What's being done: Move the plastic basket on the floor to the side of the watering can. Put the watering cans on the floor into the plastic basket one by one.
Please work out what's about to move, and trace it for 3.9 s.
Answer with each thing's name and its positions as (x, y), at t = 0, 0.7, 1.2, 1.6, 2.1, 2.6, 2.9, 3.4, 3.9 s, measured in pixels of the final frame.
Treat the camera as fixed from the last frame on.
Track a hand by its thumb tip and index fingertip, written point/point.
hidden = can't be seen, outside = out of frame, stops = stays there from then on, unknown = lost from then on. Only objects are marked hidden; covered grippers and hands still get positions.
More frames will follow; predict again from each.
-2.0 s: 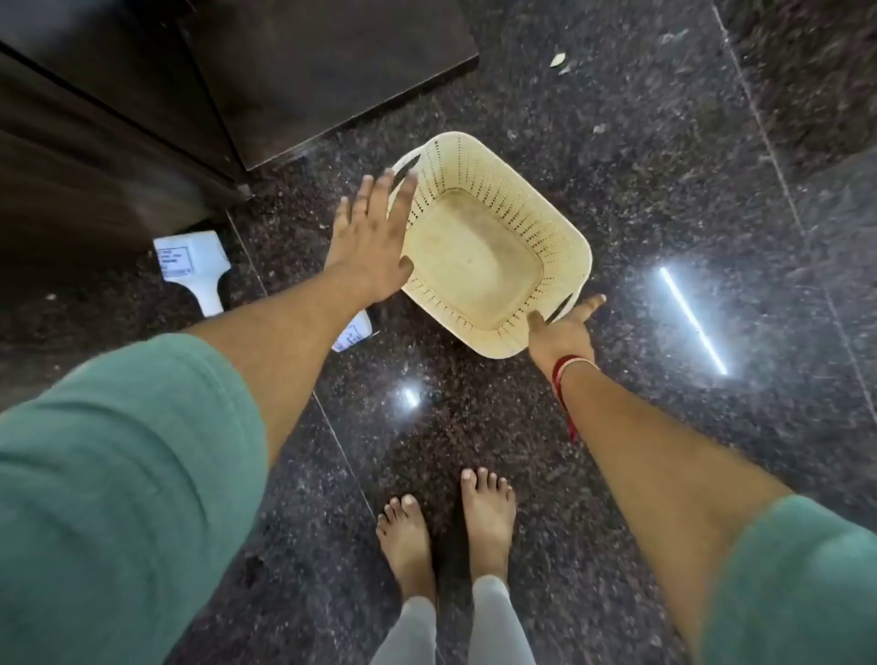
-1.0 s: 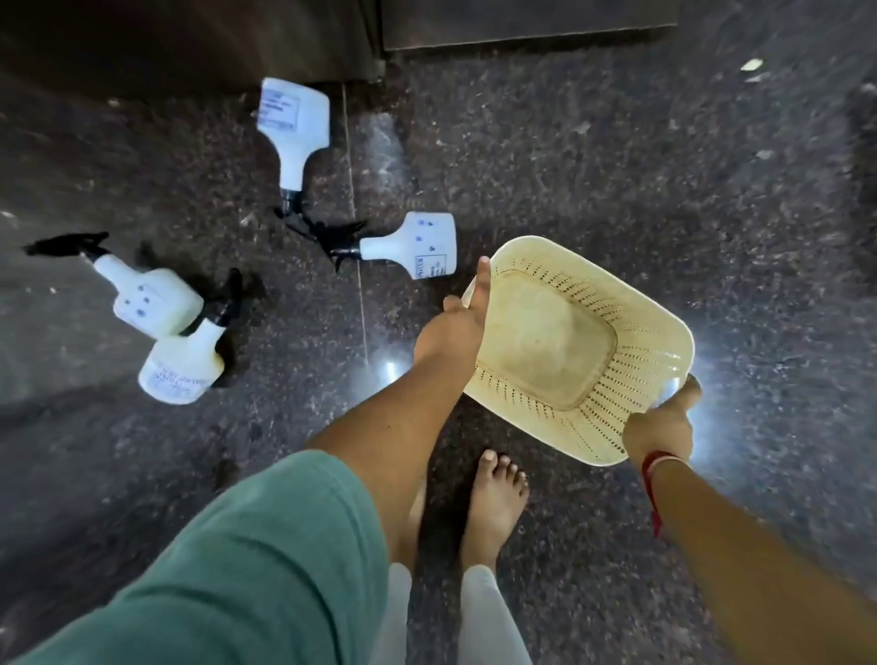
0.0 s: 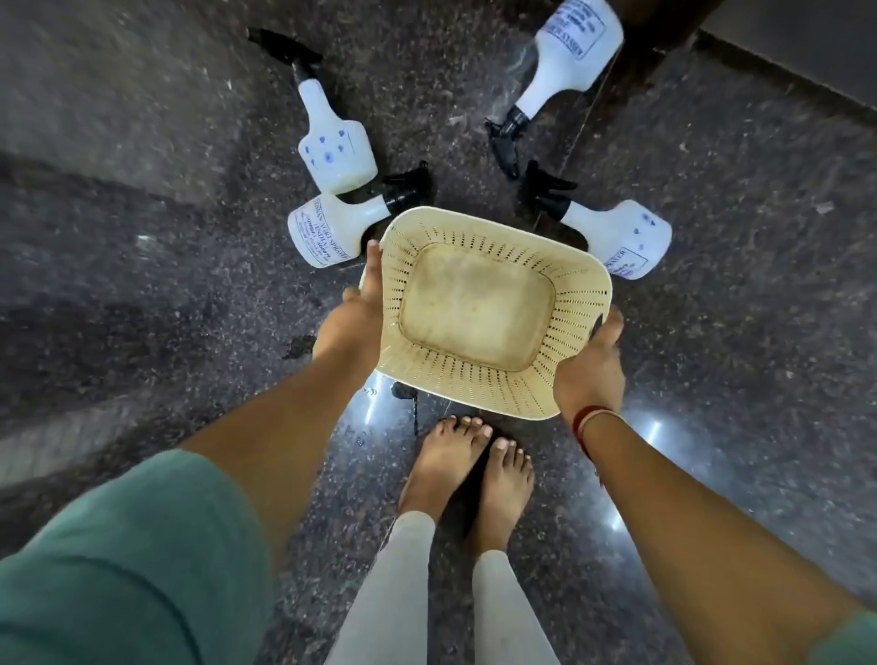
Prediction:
white spray bottle with black trigger: (612, 233) (612, 233) (612, 233) (612, 233) (612, 233) (612, 233) (627, 227) (593, 168) (410, 329)
left hand: (491, 452)/(497, 429) (378, 281)/(352, 219) (379, 257)/(338, 214) (394, 245)/(369, 208) (377, 256)/(385, 223) (337, 190)/(298, 178) (361, 256)/(316, 187) (361, 242)/(316, 196) (357, 255)/(307, 226)
right hand: (581, 358)/(616, 307) (497, 277)/(523, 219) (518, 279)/(521, 220) (514, 261)/(520, 216) (527, 234)/(528, 237) (562, 207)/(579, 180) (573, 230)/(572, 211) (566, 167)/(583, 137) (406, 349)/(404, 318)

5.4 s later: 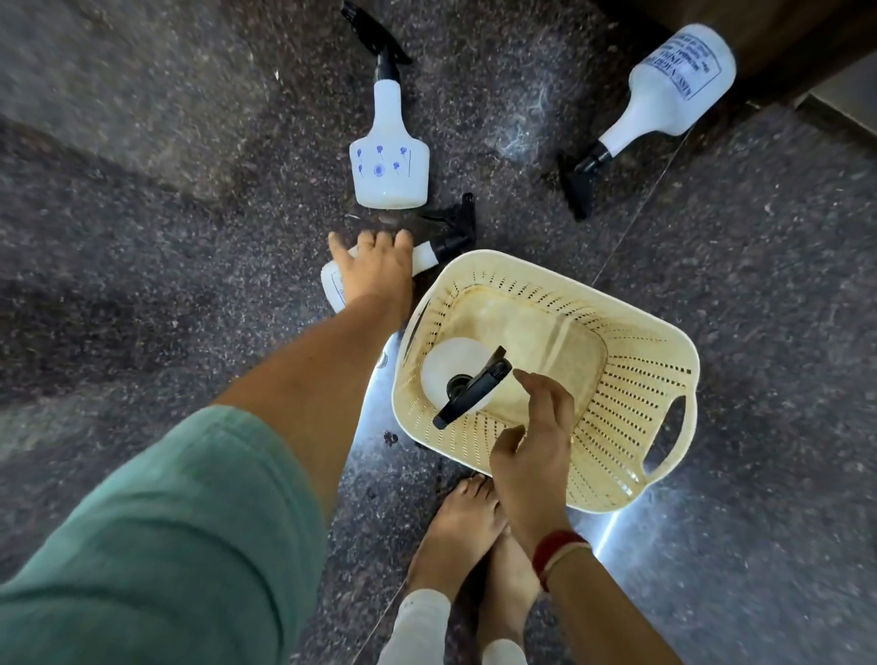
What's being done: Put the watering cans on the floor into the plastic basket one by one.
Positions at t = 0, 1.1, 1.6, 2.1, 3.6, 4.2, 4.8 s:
white spray bottle with black trigger: (458, 380) hidden (462, 369) (458, 371) (459, 372) (450, 352) (461, 377)
white spray bottle with black trigger: (370, 274) (668, 306) (548, 331) (513, 326) (536, 321) (520, 319) (528, 326)
left hand: (405, 283)/(398, 238) (584, 319)/(538, 223) (483, 388)/(473, 376) (469, 387)/(452, 382) (444, 146)/(394, 111) (483, 358)/(464, 346) (485, 162)/(403, 126)
right hand: (521, 435)/(516, 370) (704, 281)/(706, 289) (553, 320)/(555, 317) (497, 304)/(512, 303) (624, 164)/(616, 204) (560, 279)/(566, 287) (610, 138)/(622, 174)

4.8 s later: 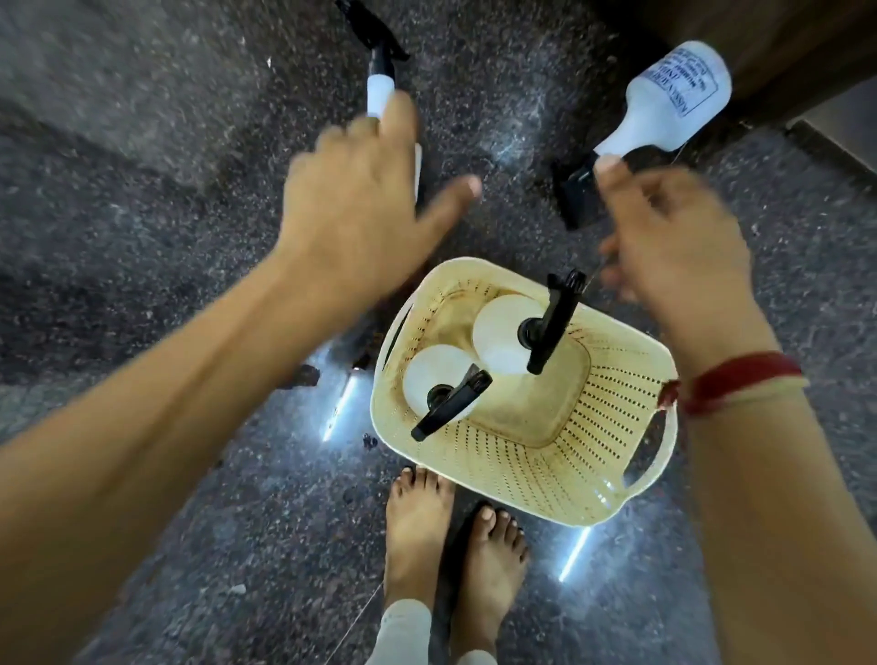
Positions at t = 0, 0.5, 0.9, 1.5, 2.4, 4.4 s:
white spray bottle with black trigger: (391, 137) (392, 154) (386, 160) (378, 195) (636, 604) (527, 444)
white spray bottle with black trigger: (671, 101) (671, 101) (671, 101) (710, 167) (693, 411) (588, 384)
left hand: (478, 168)/(395, 125) (414, 143)/(352, 123) (408, 124)/(373, 135) (393, 146)/(372, 154) (641, 582)/(609, 521) (472, 455)/(516, 416)
right hand: (605, 151)/(615, 188) (634, 177)/(605, 132) (613, 167)/(586, 130) (671, 159)/(685, 116) (698, 412)/(742, 386) (604, 409)/(620, 370)

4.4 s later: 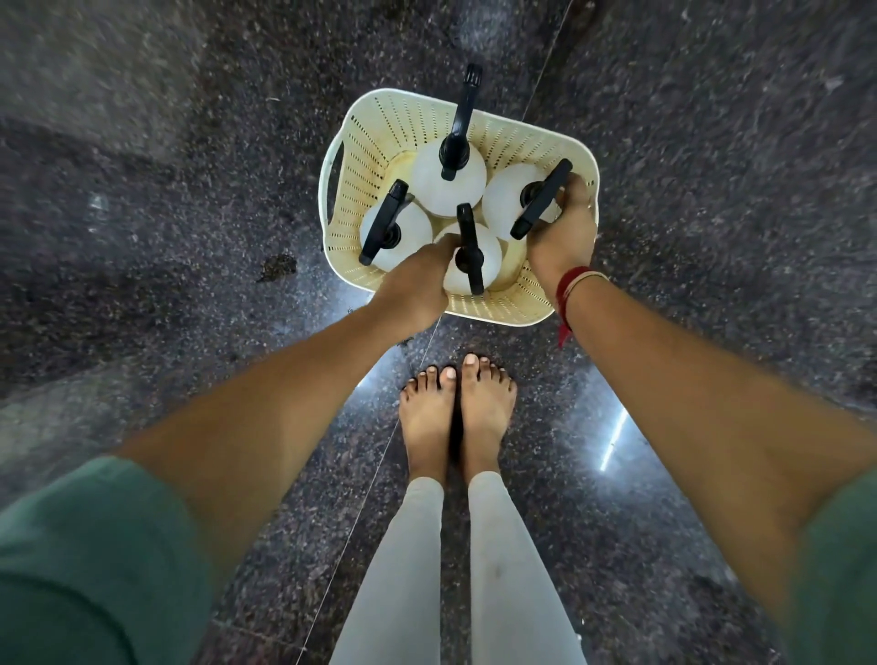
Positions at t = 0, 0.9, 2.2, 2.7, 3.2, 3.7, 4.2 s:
cream plastic basket: (459, 208) (459, 208) (459, 208) (459, 208) (459, 208) (459, 213) (513, 212)
white spray bottle with black trigger: (393, 233) (393, 233) (393, 233) (407, 226) (400, 226) (396, 231) (435, 213)
white spray bottle with black trigger: (449, 171) (449, 171) (449, 171) (449, 171) (449, 171) (449, 173) (510, 163)
white spray bottle with black trigger: (469, 258) (476, 254) (469, 252) (469, 252) (469, 252) (468, 258) (515, 259)
white spray bottle with black trigger: (522, 200) (523, 195) (520, 198) (520, 198) (520, 198) (521, 201) (582, 211)
left hand: (426, 281)/(461, 243) (466, 259)/(466, 235) (434, 176)/(409, 158) (429, 235)/(381, 183) (395, 153)/(340, 119) (341, 193)/(332, 195) (384, 154)/(377, 161)
right hand: (536, 216)/(548, 179) (536, 179)/(548, 178) (573, 135)/(647, 125) (588, 208)/(640, 218) (547, 220)/(608, 202) (558, 254)/(554, 235) (622, 275)/(618, 251)

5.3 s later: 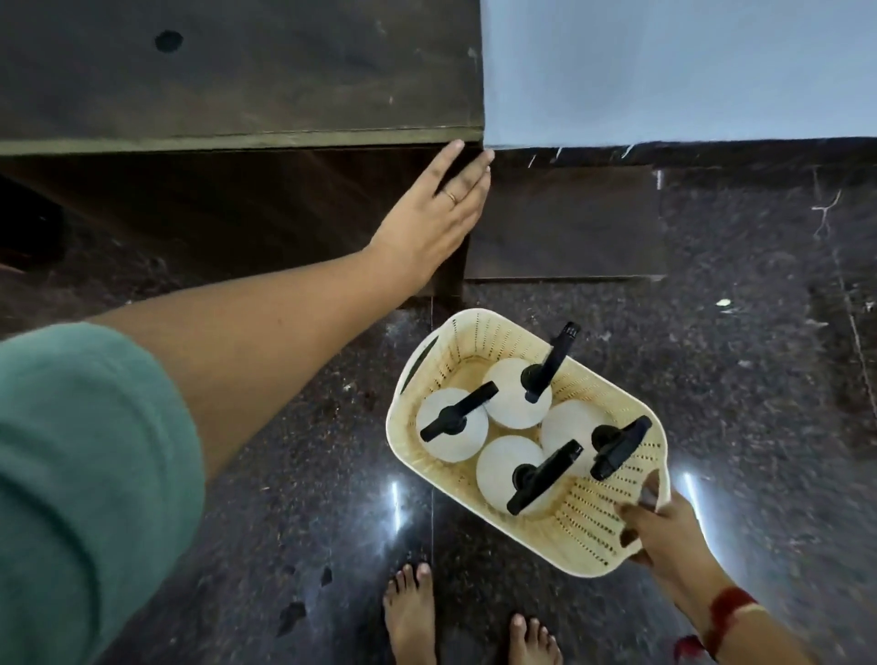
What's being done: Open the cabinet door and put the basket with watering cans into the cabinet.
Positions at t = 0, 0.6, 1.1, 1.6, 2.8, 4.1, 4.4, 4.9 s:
cream plastic basket: (525, 439) (544, 466) (581, 484) (483, 450) (341, 351) (321, 245) (321, 232) (337, 199)
white spray bottle with black trigger: (452, 422) (470, 438) (497, 453) (400, 446) (282, 366) (283, 267) (284, 255) (300, 217)
white spray bottle with black trigger: (519, 391) (541, 416) (567, 435) (460, 410) (328, 323) (318, 228) (316, 215) (329, 183)
white spray bottle with black trigger: (515, 474) (528, 500) (555, 519) (466, 494) (343, 391) (342, 270) (344, 252) (358, 215)
white spray bottle with black trigger: (581, 436) (598, 472) (626, 494) (532, 449) (398, 346) (374, 232) (372, 216) (387, 184)
dark wooden cabinet door: (260, 213) (265, 223) (182, 308) (146, 378) (16, 372) (84, 284) stops
left hand: (433, 238)/(481, 185) (485, 218)/(478, 201) (427, 397)/(418, 392) (270, 500)/(284, 491) (122, 380)/(129, 402) (245, 277)/(244, 274) (248, 263)/(242, 264) unknown
right hand: (620, 514)/(617, 493) (629, 558)/(630, 528) (659, 580)/(664, 541) (568, 528)/(567, 492) (431, 393)/(427, 375) (407, 256)/(408, 239) (407, 236)/(409, 220) (404, 207)/(410, 197)

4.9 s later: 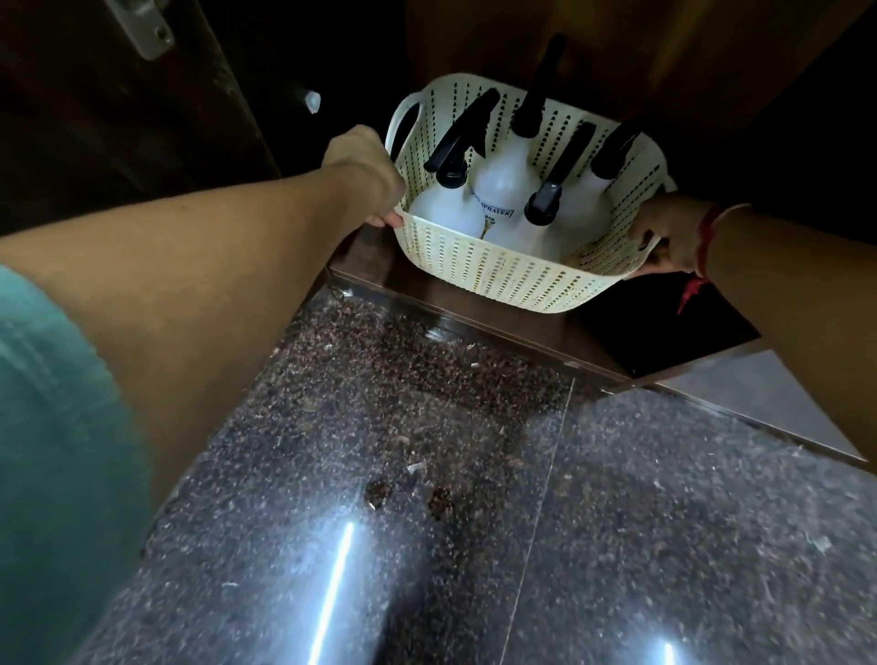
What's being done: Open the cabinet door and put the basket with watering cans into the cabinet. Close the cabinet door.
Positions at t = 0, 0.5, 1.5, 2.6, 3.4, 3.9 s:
cream plastic basket: (525, 199) (525, 190) (521, 173) (521, 173) hidden hidden
dark wooden cabinet door: (103, 123) (103, 123) outside (199, 339) (499, 124) (488, 82)
right hand: (619, 247)/(620, 236) (614, 209)/(693, 194) unknown

